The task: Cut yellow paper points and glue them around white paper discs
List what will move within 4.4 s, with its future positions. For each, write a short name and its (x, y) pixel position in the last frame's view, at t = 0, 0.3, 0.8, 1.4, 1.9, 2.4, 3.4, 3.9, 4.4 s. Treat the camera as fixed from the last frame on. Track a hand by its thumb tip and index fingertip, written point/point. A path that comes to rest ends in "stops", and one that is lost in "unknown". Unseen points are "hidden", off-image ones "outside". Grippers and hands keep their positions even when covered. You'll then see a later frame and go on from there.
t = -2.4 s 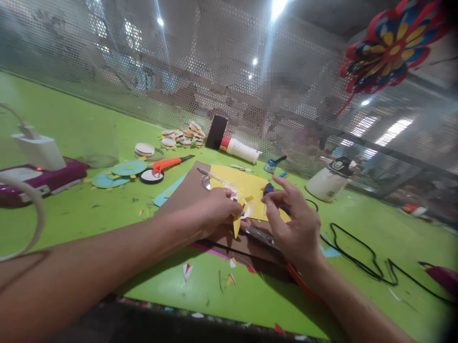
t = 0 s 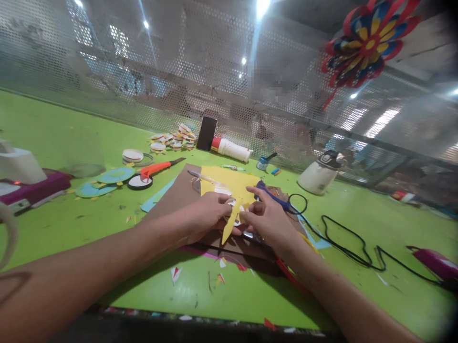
white paper disc with yellow points: (235, 214) (235, 216) (235, 216) (235, 213) (230, 205) (230, 206) (231, 207) (231, 202) (229, 197)
blue hot glue gun: (273, 196) (273, 196) (273, 196) (273, 196) (273, 196) (273, 196) (273, 196) (273, 196) (266, 190)
left hand: (244, 215)/(251, 212) (245, 217)/(253, 211) (247, 215)/(253, 213) (239, 221)/(249, 213) (231, 215)/(235, 203) (234, 213)/(238, 203) (235, 212)/(236, 195) (234, 211)/(240, 203) (234, 210)/(234, 190)
right hand: (243, 215)/(245, 190) (239, 213)/(242, 190) (239, 212)/(243, 190) (246, 202)/(251, 184) (258, 193)/(260, 198) (267, 187)/(264, 189) (260, 192)/(256, 189) (276, 180)/(269, 181) (268, 193)/(270, 191)

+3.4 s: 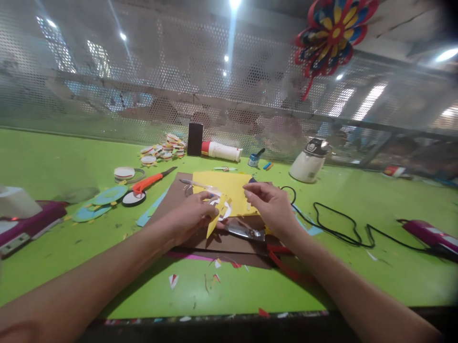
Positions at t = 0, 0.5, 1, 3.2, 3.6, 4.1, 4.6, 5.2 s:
white paper disc with yellow points: (220, 210) (219, 205) (217, 201) (214, 198) (215, 198) (218, 206) stops
blue hot glue gun: (252, 183) (252, 183) (254, 188) (277, 171) (279, 164) (253, 187) (249, 192) (248, 193)
left hand: (224, 214)/(225, 197) (223, 214)/(229, 205) (222, 213)/(223, 193) (218, 206)/(213, 193) (213, 207)/(214, 193) (217, 211)/(223, 201) stops
right hand: (246, 192)/(242, 189) (259, 178)/(254, 179) (258, 190)/(260, 188) (273, 175)/(273, 179) (278, 165)/(274, 169) (257, 195)/(253, 200) (252, 201)/(255, 206) (253, 201)/(252, 204)

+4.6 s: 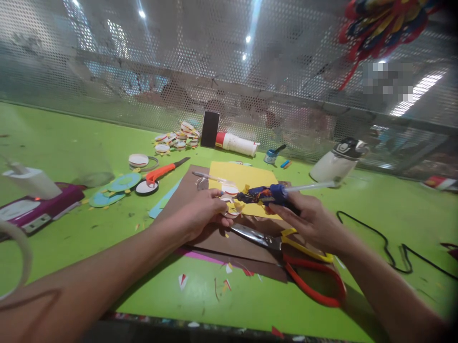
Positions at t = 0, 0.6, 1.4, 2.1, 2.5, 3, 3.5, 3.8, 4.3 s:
blue hot glue gun: (269, 195) (260, 197) (259, 199) (261, 198) (261, 200) (259, 201) hidden (328, 173) (299, 199)
right hand: (273, 207)/(275, 212) (273, 207)/(270, 209) (272, 208)/(272, 213) (275, 208)/(276, 214) (272, 208)/(274, 214) (273, 209)/(279, 220) (285, 189)/(282, 190) (309, 178)/(316, 169) (306, 199)/(297, 179)

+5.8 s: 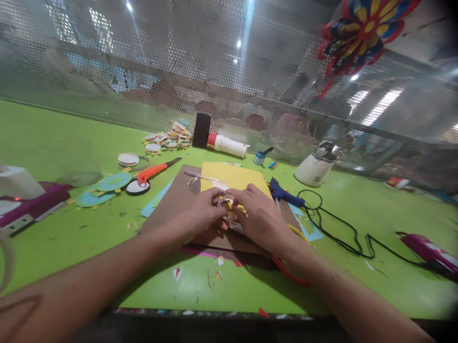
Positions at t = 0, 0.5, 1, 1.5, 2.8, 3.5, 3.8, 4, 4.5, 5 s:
white paper disc with yellow points: (229, 205) (228, 206) (230, 204) (224, 203) (224, 206) (218, 211) (220, 209) (221, 208) (220, 208) (222, 205)
left hand: (231, 213)/(233, 201) (232, 214)/(234, 200) (229, 211)/(235, 200) (237, 203)/(231, 191) (228, 215)/(231, 197) (226, 222)/(233, 201) (227, 215)/(233, 203) (228, 214)/(233, 204) (231, 206)/(230, 198) (232, 212)/(230, 191)
right hand: (232, 206)/(226, 197) (229, 208)/(223, 196) (242, 199)/(234, 181) (233, 219)/(223, 203) (237, 211)/(232, 199) (229, 221)/(223, 223) (235, 213)/(221, 200) (238, 212)/(223, 196) (231, 217)/(218, 195) (237, 212)/(224, 194)

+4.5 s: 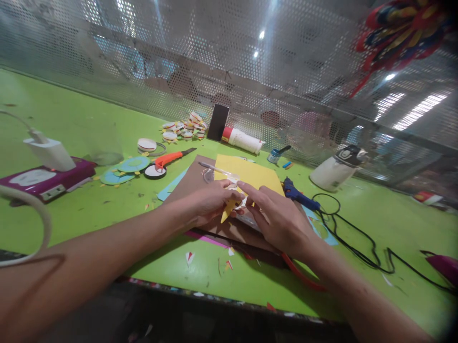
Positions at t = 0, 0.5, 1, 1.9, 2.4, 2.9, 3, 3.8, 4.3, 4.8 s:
white paper disc with yellow points: (236, 200) (238, 197) (239, 195) (241, 199) (247, 204) (250, 212) stops
left hand: (247, 200)/(246, 191) (248, 206)/(246, 185) (249, 201)/(242, 179) (244, 202)/(246, 191) (250, 211)/(252, 195) (255, 217)/(255, 203) stops
right hand: (247, 210)/(236, 186) (254, 206)/(242, 187) (250, 193)/(252, 207) (252, 196)/(254, 201) (264, 197)/(263, 201) (265, 201)/(264, 204) (265, 202)/(263, 205) (261, 205)/(259, 209) (262, 206)/(258, 210) (263, 204)/(264, 209)

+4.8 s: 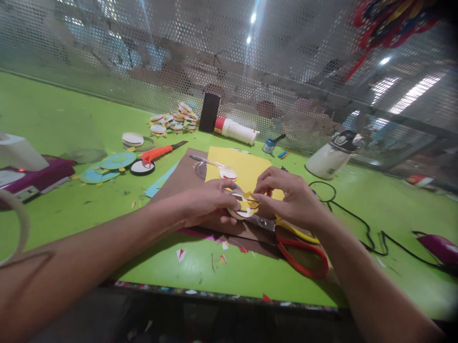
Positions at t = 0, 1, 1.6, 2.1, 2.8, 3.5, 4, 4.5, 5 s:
white paper disc with yellow points: (243, 205) (243, 210) (244, 212) (243, 209) (240, 198) (243, 208) (244, 209) (244, 208) (239, 193)
left hand: (249, 209)/(245, 194) (250, 213)/(244, 200) (248, 217)/(244, 203) (246, 214)/(246, 199) (245, 203)/(244, 187) (253, 210)/(246, 196) (251, 211)/(246, 199) (254, 209)/(249, 196) (246, 195)/(243, 184)
right hand: (256, 195)/(257, 200) (252, 202)/(252, 204) (253, 204)/(251, 207) (252, 198)/(251, 200) (255, 187)/(255, 191) (248, 191)/(251, 194) (250, 192)/(251, 194) (251, 192)/(252, 190) (275, 165)/(274, 170)

